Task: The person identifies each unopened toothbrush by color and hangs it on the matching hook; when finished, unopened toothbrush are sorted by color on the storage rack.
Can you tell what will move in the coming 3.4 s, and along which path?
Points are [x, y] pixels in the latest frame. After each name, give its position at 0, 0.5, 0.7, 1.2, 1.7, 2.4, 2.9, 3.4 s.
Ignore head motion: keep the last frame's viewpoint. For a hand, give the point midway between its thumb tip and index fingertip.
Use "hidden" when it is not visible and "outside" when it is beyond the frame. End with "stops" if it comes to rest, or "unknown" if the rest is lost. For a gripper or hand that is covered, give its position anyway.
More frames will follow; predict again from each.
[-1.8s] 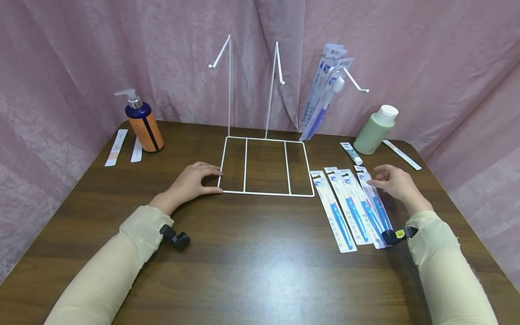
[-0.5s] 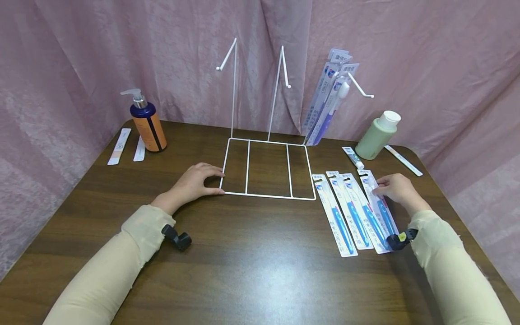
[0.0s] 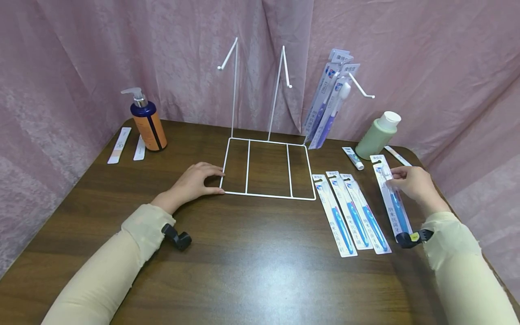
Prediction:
packaged blue toothbrush: [392, 200] [408, 169] [412, 155] [396, 139] [324, 131] [290, 122] [285, 107] [281, 95]
right hand: [384, 178] [408, 149] [416, 136] [401, 125] [328, 116] [292, 106] [288, 93] [285, 82]

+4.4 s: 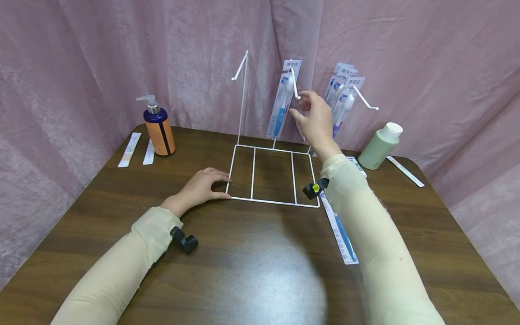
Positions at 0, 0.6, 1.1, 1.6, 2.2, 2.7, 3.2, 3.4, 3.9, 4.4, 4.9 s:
packaged blue toothbrush: hidden [368, 222] [368, 222] [368, 222] [368, 222] [368, 220] [371, 222] [377, 216] [391, 185] [393, 153] [347, 140]
right hand: [292, 103] [306, 128] [329, 157] [352, 181] [361, 205] [360, 209] [364, 208] [370, 204] [391, 178] [392, 152] [346, 140]

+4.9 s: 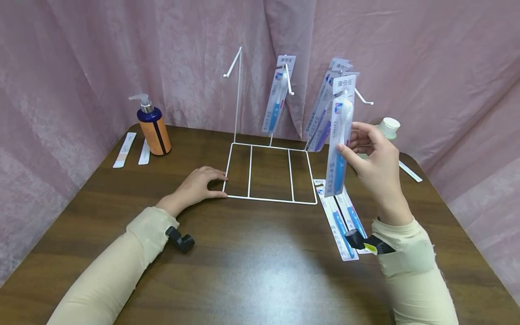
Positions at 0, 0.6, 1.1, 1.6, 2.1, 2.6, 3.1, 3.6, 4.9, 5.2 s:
packaged blue toothbrush: [340, 135] [304, 127] [294, 125] [288, 114] [286, 107] [282, 104] stops
right hand: [341, 136] [305, 128] [294, 124] [288, 113] [286, 106] [283, 104] [289, 98] [300, 110] [341, 176] [346, 187]

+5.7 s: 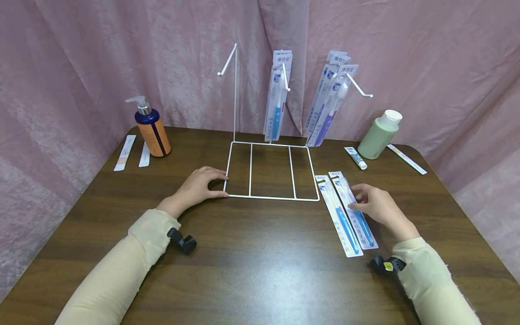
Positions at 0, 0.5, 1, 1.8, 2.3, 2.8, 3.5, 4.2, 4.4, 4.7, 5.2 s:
packaged blue toothbrush: [353, 210] [353, 210] [354, 211] [366, 195] [382, 171] [394, 144] [339, 131] [301, 129] [296, 131] [290, 130] [286, 119]
right hand: [347, 197] [345, 198] [347, 198] [362, 185] [381, 163] [395, 143] [341, 132] [303, 129] [298, 131] [294, 129] [288, 120]

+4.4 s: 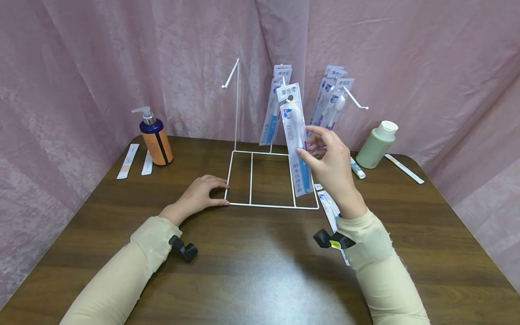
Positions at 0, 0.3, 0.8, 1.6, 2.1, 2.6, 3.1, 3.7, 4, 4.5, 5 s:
packaged blue toothbrush: [296, 140] [291, 139] [286, 128] [279, 115] stops
right hand: [298, 140] [294, 138] [289, 129] [280, 118] [280, 119] [295, 133] [317, 159] [332, 201] [332, 210] [330, 213] [333, 214]

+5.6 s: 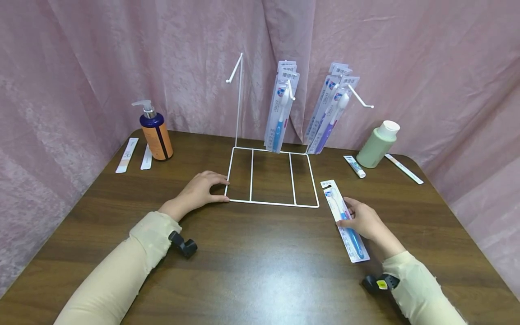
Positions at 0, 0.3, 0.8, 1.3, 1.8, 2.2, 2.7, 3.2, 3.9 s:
packaged blue toothbrush: [344, 221] [345, 219] [361, 192] [389, 159] [374, 137] [335, 136] [307, 137] [301, 139] [290, 133]
right hand: [337, 211] [340, 209] [358, 184] [388, 157] [372, 143] [335, 140] [307, 139] [301, 141] [290, 136]

